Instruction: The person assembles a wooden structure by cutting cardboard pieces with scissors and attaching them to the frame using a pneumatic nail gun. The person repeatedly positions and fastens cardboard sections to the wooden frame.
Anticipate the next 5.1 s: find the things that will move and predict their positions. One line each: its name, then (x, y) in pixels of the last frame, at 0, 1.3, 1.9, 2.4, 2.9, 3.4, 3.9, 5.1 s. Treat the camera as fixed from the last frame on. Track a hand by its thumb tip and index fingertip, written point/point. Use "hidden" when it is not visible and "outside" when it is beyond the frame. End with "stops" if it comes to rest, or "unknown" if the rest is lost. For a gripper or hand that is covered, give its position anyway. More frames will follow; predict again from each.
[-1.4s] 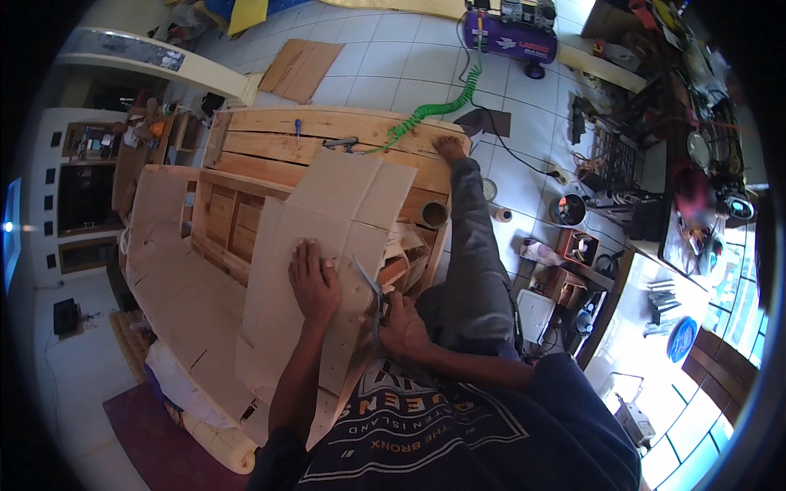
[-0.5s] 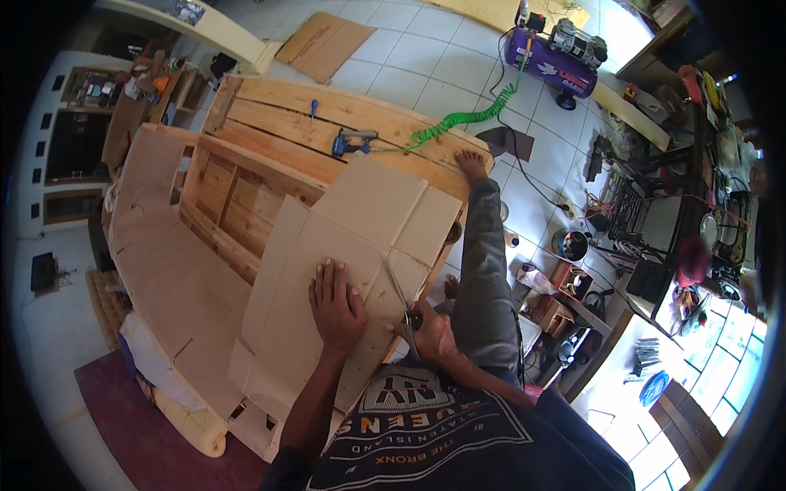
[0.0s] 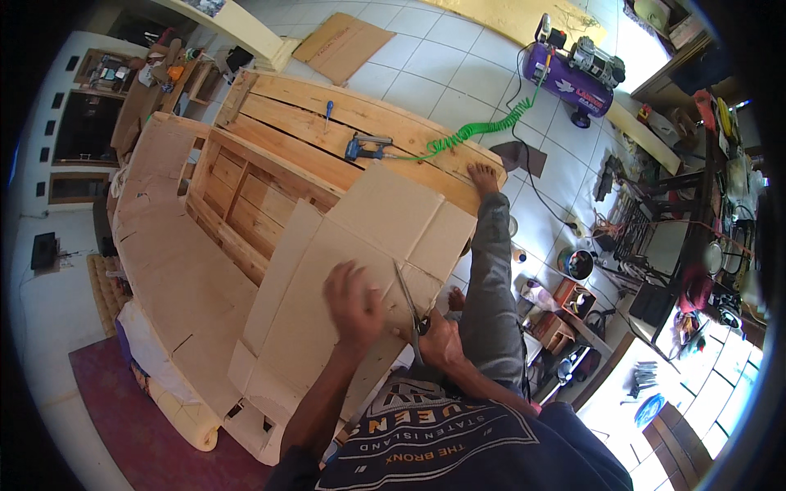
metal scissors: (414, 313) (429, 313) hidden hidden (413, 256) (408, 278) (411, 263) (410, 248)
large cardboard sheet: (338, 295) (338, 295) (338, 295) (338, 295) (338, 295) (338, 295) (326, 335) (338, 351)
small cardboard offcut: (426, 225) (401, 203) (405, 200) (392, 199) (358, 188) (330, 186) (304, 235) (304, 235)
left hand: (390, 291)/(383, 267) (454, 222)/(437, 243) (453, 235)/(448, 235) (457, 211)/(451, 228) (426, 154)/(431, 173) (378, 154)/(365, 158) (328, 238)/(295, 253) (369, 257)/(346, 237)
right hand: (398, 333)/(423, 314) (415, 332)/(439, 307) (412, 308)/(418, 296) (437, 287)/(426, 265) (446, 242)/(429, 236) (432, 244)/(417, 242) (437, 237)/(423, 235) (431, 244)/(421, 232)

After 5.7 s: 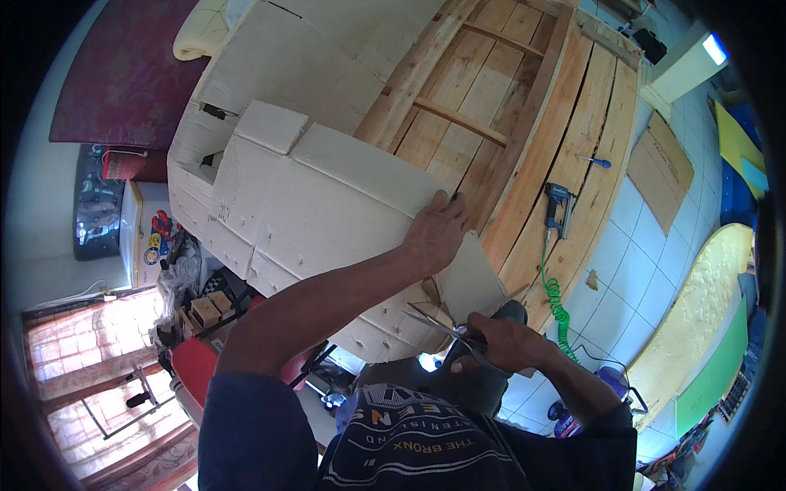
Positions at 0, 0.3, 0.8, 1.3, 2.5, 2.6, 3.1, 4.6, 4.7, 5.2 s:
metal scissors: (454, 333) (453, 337) (483, 355) (477, 363) (475, 369) (473, 368) (486, 364) (438, 390) (419, 391) (373, 391)
large cardboard sheet: (325, 227) (327, 227) (338, 236) (343, 235) (347, 229) (347, 232) (348, 249) (352, 249) (356, 249) (359, 251)
small cardboard offcut: (474, 282) (474, 282) (474, 282) (474, 282) (474, 282) (474, 282) (474, 282) (474, 282) (474, 282) (461, 361)
left hand: (450, 239)/(449, 226) (458, 231)/(464, 211) (460, 238)/(456, 217) (431, 202)/(421, 172) (421, 212)/(419, 172) (419, 205)/(415, 169) (411, 211)/(409, 201) (470, 249)/(468, 227) (486, 256)/(486, 226) (522, 317)/(497, 305)
right hand: (456, 371)/(478, 340) (459, 372)/(478, 336) (494, 386)/(508, 357) (472, 398)/(493, 371) (464, 387)/(477, 365) (463, 387)/(477, 366) (457, 411)/(486, 384) (436, 402)/(448, 398) (420, 407)/(431, 409) (403, 408)/(416, 404)

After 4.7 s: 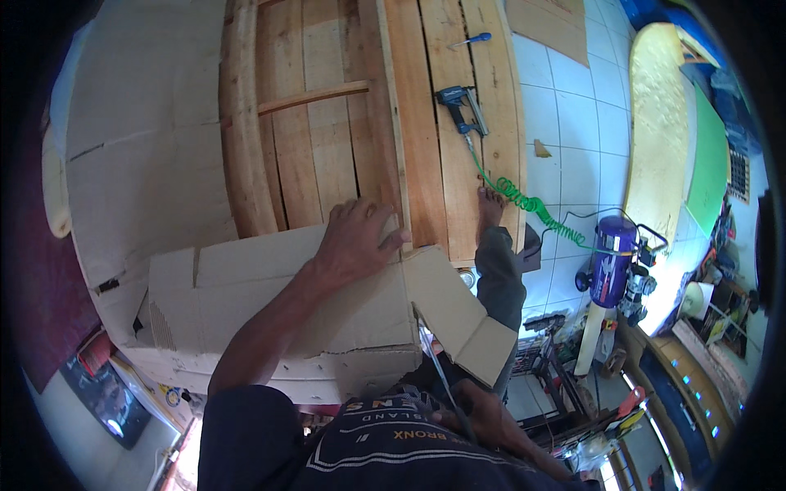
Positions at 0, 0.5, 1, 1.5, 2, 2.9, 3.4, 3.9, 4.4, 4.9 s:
metal scissors: (440, 371) (405, 392) (444, 369) (497, 287) (448, 169) (415, 196) stops
blue pneumatic nail gun: (461, 108) (461, 108) (461, 108) (461, 108) (461, 108) (457, 111) (224, 283) (226, 285) (253, 288) (275, 287)
large cardboard sheet: (292, 307) (296, 305) (296, 305) (302, 323) (310, 315) (292, 323) (289, 333) (290, 332) (292, 340) (292, 340)
small cardboard offcut: (461, 313) (448, 337) (518, 164) (540, 71) stops
green coiled air hose: (533, 205) (533, 205) (533, 205) (533, 205) (533, 205) (530, 207) (328, 249) (343, 242) (373, 246) (407, 251)
left hand: (406, 236)/(388, 202) (488, 253)/(457, 252) (460, 123)/(460, 115) (264, 344)/(255, 323) (252, 342)/(252, 330) (230, 348)/(211, 330) (235, 350)/(217, 334) (231, 346)/(214, 336) (227, 345)/(214, 338) (221, 344)/(210, 338)
right hand: (435, 417)/(452, 400) (424, 420)/(437, 400) (471, 368)/(477, 352) (487, 309)/(497, 293) (449, 189)/(456, 177) (451, 119)/(450, 111) (210, 284)/(221, 281) (217, 286)/(227, 283) (241, 289)/(252, 286) (268, 288)/(276, 288)

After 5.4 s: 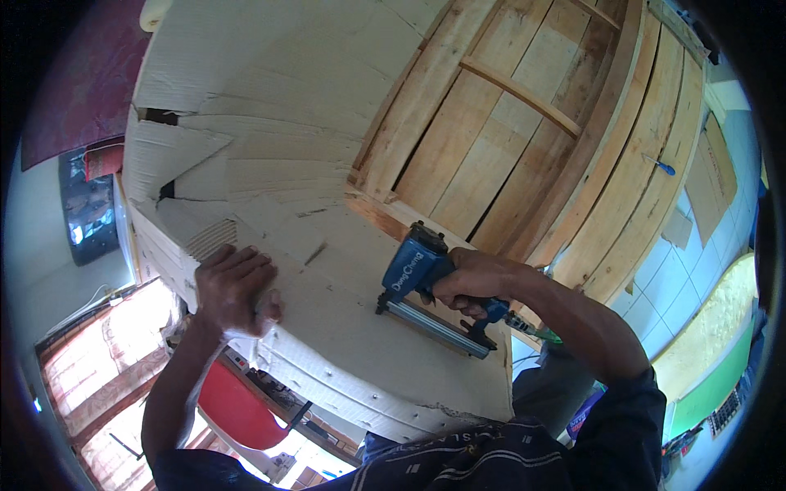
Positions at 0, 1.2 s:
blue pneumatic nail gun: (431, 287) (482, 321)
green coiled air hose: (550, 335) (574, 366)
right hand: (436, 297)/(441, 303) (492, 334)/(503, 337)

